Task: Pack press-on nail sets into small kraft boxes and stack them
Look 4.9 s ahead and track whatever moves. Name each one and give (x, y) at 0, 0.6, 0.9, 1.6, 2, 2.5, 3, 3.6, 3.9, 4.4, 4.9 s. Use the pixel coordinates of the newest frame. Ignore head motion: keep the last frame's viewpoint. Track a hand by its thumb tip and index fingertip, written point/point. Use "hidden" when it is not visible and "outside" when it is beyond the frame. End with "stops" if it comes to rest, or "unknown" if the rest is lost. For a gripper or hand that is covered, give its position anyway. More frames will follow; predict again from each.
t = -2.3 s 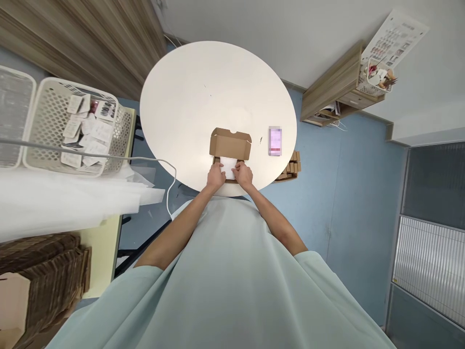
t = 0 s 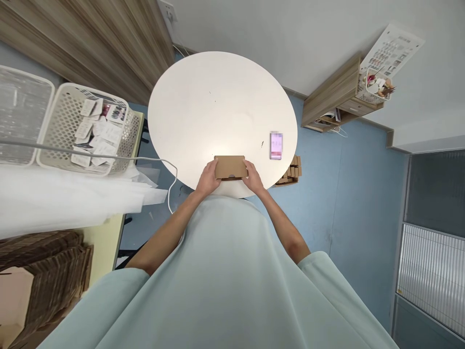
left hand: (221, 178)/(219, 157) (220, 184)/(219, 164) (218, 179)/(218, 165) (216, 163)/(218, 160) (217, 164)/(219, 159) (212, 168)/(214, 160) (211, 167)/(216, 161) (213, 164)/(213, 161) (216, 166)/(215, 161) (217, 166)/(214, 164) (219, 172)/(216, 169)
right hand: (242, 175)/(242, 158) (243, 181)/(241, 163) (242, 178)/(241, 164) (245, 166)/(247, 161) (246, 166)/(245, 159) (246, 171)/(243, 163) (246, 170)/(243, 165) (245, 170)/(244, 167) (244, 172)/(244, 167) (245, 172)/(245, 169) (246, 176)/(245, 172)

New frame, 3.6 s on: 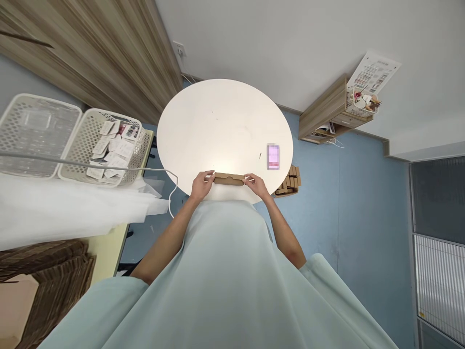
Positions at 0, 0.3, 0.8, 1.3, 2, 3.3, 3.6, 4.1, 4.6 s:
small kraft mailer box: (229, 179) (230, 179) (231, 180) (230, 183) (245, 203) (316, 202) (313, 198) (301, 194) (292, 192)
left hand: (214, 174)/(214, 172) (217, 176)/(216, 172) (217, 176)/(215, 175) (219, 182)/(216, 180) (236, 210)/(232, 207) (309, 200)/(305, 199) (309, 201)/(301, 198) (301, 197)/(298, 199) (295, 195)/(292, 195)
right hand: (244, 179)/(243, 177) (243, 181)/(243, 177) (244, 181)/(244, 179) (245, 185)/(244, 182) (253, 208)/(258, 209) (332, 201)/(329, 202) (325, 200)/(323, 202) (308, 196)/(308, 197) (298, 191)/(299, 193)

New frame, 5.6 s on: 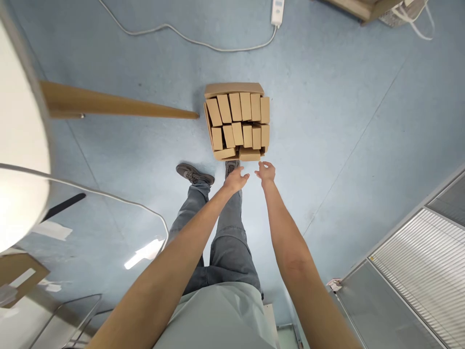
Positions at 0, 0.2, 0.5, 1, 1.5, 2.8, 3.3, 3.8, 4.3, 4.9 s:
left hand: (249, 175)/(245, 169) (248, 186)/(245, 178) (241, 202)/(242, 193) outside/(105, 301) unknown
right hand: (258, 162)/(260, 162) (256, 170)/(259, 169) (258, 186)/(262, 186) (162, 300)/(197, 272) unknown

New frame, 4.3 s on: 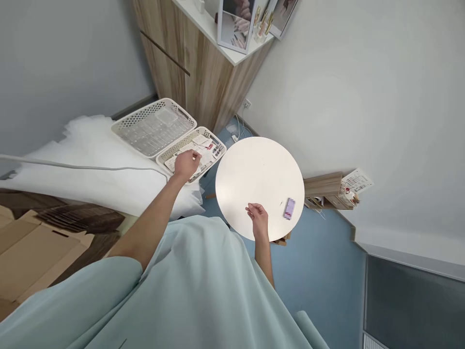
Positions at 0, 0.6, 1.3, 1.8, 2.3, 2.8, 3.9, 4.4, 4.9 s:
press-on nail card: hidden (250, 198) (254, 200) (256, 199) (264, 209) (269, 212) (266, 214) (268, 211) (269, 212)
left hand: (200, 157)/(200, 158) (260, 193)/(253, 194) (268, 194)/(264, 193) (267, 193)/(260, 193) (284, 205)/(282, 203) (290, 213)/(281, 208) (290, 212)/(282, 207) (292, 211)/(281, 204) (288, 215)/(278, 209)
right hand: (250, 204)/(251, 206) (265, 204)/(262, 206) (266, 208)/(264, 208) (273, 207)/(269, 210) (283, 216)/(278, 219) (287, 225)/(284, 227) (286, 221)/(280, 224) (287, 220)/(283, 222) (290, 220)/(285, 221)

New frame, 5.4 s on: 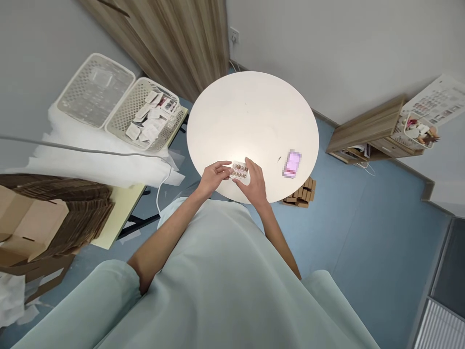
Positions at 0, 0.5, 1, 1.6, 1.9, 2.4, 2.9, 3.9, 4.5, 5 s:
press-on nail card: (240, 171) (214, 166) (204, 163) stops
clear hinged plastic case: (100, 76) (100, 76) (100, 76) (100, 76) (103, 73) (111, 78) (135, 94) (223, 175) (219, 185) (212, 183)
left hand: (236, 170)/(233, 164) (189, 162)/(189, 158) (129, 145)/(135, 143) (98, 100)/(89, 91) (106, 75)/(88, 65) (111, 84)/(85, 67) (123, 103)/(108, 78) (204, 189)/(212, 145) (203, 199)/(219, 155) (196, 199)/(213, 158)
right hand: (234, 177)/(242, 157) (198, 170)/(200, 150) (175, 155)/(181, 142) (131, 147)/(130, 150) (136, 153)/(137, 156) (152, 161)/(153, 163) (149, 147)/(148, 150) (204, 188)/(220, 161) (200, 199)/(217, 172) (194, 198)/(210, 172)

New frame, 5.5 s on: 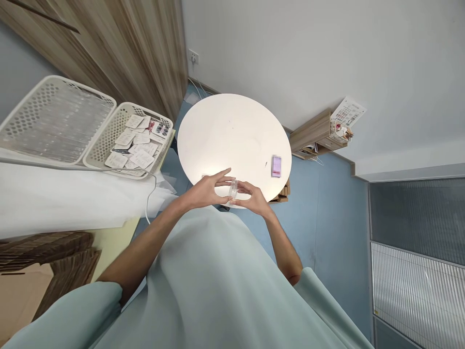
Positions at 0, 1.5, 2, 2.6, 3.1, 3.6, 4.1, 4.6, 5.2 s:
press-on nail card: (204, 176) (204, 176) (204, 176) (204, 176) (204, 176) (207, 180) (223, 177) (252, 172) (240, 187)
clear hinged plastic case: (233, 190) (227, 177) (226, 177) (222, 175) (182, 185) (158, 200) (194, 185) (239, 178) (241, 182)
left hand: (234, 201)/(235, 169) (229, 184)/(228, 159) (226, 175)/(225, 160) (218, 181)/(211, 164) (179, 189)/(169, 176) (154, 204)/(142, 191) (190, 188)/(182, 173) (236, 185)/(230, 164) (236, 190)/(232, 165)
right hand: (228, 203)/(230, 181) (224, 191)/(223, 170) (232, 182)/(231, 171) (229, 170)/(229, 171) (214, 175)/(214, 171) (210, 184)/(213, 177) (228, 177)/(230, 175) (257, 175)/(261, 174) (245, 187)/(246, 183)

